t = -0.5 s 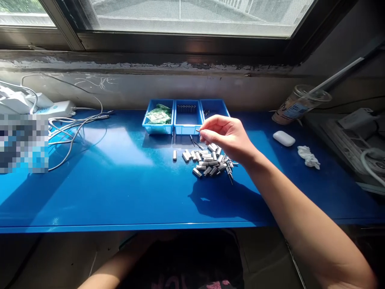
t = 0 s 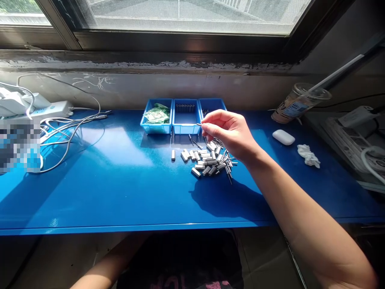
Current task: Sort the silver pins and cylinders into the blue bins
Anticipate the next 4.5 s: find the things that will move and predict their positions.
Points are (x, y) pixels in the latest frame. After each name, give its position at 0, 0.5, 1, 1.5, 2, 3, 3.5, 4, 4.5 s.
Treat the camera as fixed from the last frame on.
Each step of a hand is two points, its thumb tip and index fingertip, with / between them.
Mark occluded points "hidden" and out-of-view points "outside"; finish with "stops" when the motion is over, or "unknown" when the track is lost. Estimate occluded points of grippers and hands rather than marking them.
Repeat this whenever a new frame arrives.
thin silver pin: (202, 129) (196, 121) (195, 140) (214, 122) hidden hidden hidden hidden hidden
silver cylinder: (173, 155) (173, 155) (173, 155) (173, 155) (173, 155) (189, 143) (186, 139) (182, 107) hidden
right hand: (201, 128)/(200, 125) (199, 128)/(198, 124) (197, 135)/(197, 143) (212, 111)/(226, 133) (209, 116)/(212, 125) (180, 151)/(182, 153) (183, 145)/(188, 137) (185, 114)/(183, 111) (184, 110)/(178, 113)

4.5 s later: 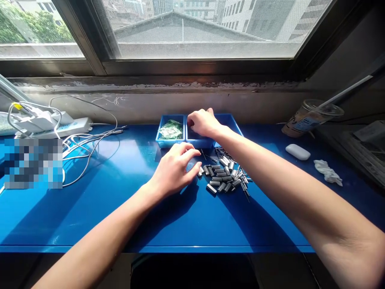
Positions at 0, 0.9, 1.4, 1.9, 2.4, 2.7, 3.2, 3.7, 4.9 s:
left hand: (200, 163)/(201, 156) (201, 168)/(205, 161) (207, 183)/(207, 171) (201, 182)/(205, 175) (197, 175)/(202, 173) (197, 175)/(201, 173) (197, 174)/(200, 172) (198, 175)/(200, 168) (195, 155)/(194, 155)
right hand: (195, 126)/(190, 128) (192, 121)/(189, 124) (199, 129)/(195, 130) (213, 167)/(207, 169) (210, 167)/(201, 164) (209, 167)/(202, 167) (209, 163)/(201, 159) (205, 160)/(197, 159) (203, 158)/(202, 160)

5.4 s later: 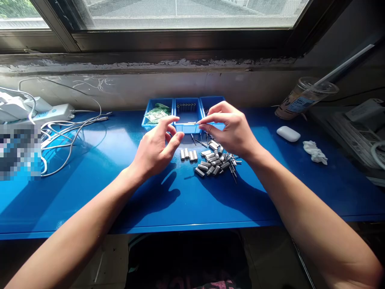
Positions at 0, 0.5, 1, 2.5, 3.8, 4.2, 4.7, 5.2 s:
thin silver pin: (191, 124) (209, 115) (214, 118) hidden hidden hidden hidden hidden
silver cylinder: (182, 154) (182, 154) (182, 154) (182, 153) (187, 113) (182, 108) (186, 107) (185, 106)
left hand: (184, 135)/(180, 122) (191, 155)/(191, 146) (191, 159)/(192, 149) (187, 156)/(188, 152) (188, 143)/(187, 137) (193, 149)/(194, 149) (189, 148)/(192, 148) (182, 137)/(185, 140)
right hand: (198, 126)/(198, 127) (214, 114)/(215, 119) (218, 116)/(216, 118) (191, 150)/(187, 148) (188, 114)/(187, 115) (185, 113)/(184, 112) (191, 113)/(187, 110) (190, 108)/(186, 109)

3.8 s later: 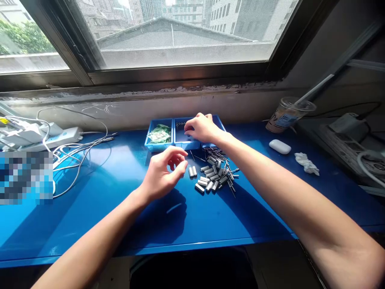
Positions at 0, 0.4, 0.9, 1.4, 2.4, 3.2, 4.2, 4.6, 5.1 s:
silver cylinder: (184, 171) (184, 171) (184, 171) (184, 171) hidden (180, 170) (183, 155) (183, 157) (192, 126)
left hand: (187, 162)/(186, 156) (192, 167)/(193, 167) (189, 165)/(191, 165) (182, 156)/(184, 158) (184, 160)/(187, 161) (188, 177)/(187, 160) (185, 161)/(185, 151) (186, 161)/(184, 150) (186, 164)/(187, 159)
right hand: (187, 132)/(186, 132) (184, 131)/(183, 130) (189, 130)/(186, 128) (188, 126)/(184, 127) (184, 124)/(180, 125) (189, 147)/(192, 145) (182, 160)/(186, 155) (181, 159)/(187, 155) (190, 130)/(188, 126)

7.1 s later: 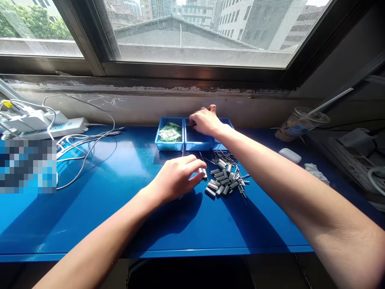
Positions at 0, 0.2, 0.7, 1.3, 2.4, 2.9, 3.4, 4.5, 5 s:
left hand: (202, 172)/(204, 170) (202, 172)/(204, 170) (201, 173)/(204, 169) (214, 197)/(214, 172) (212, 188)/(209, 172) (209, 180)/(207, 170) (207, 175)/(207, 170) stops
right hand: (197, 125)/(192, 127) (196, 126)/(192, 126) (193, 121)/(192, 118) (214, 161)/(211, 160) (210, 164)/(205, 160) (207, 161)/(202, 159) (206, 163)/(202, 163) (209, 164)/(203, 163) (211, 163)/(205, 162)

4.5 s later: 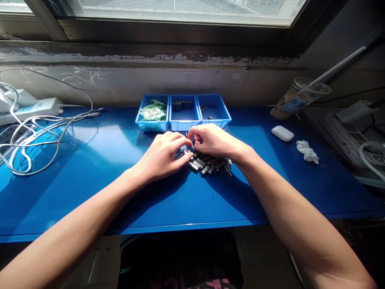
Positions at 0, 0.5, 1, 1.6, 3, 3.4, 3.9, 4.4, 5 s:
thin silver pin: hidden (194, 143) (194, 143) (199, 135) hidden hidden hidden hidden hidden
pile of silver pins and cylinders: (210, 164) (210, 164) (210, 164) (210, 164) (210, 164) (207, 153) (204, 153) (186, 158) (190, 157)
left hand: (191, 154)/(192, 149) (191, 154)/(192, 149) (192, 155)/(192, 149) (187, 150)/(188, 145) (201, 170)/(196, 141) (212, 177)/(199, 136) (213, 179)/(203, 137) (198, 182)/(194, 139) (198, 183)/(194, 140)
right hand: (196, 144)/(190, 143) (197, 143)/(192, 143) (195, 145)/(191, 144) (204, 136)/(201, 132) (209, 146)/(215, 133) (210, 162)/(216, 133) (200, 160)/(205, 134) (175, 161)/(185, 138) (201, 136)/(196, 132)

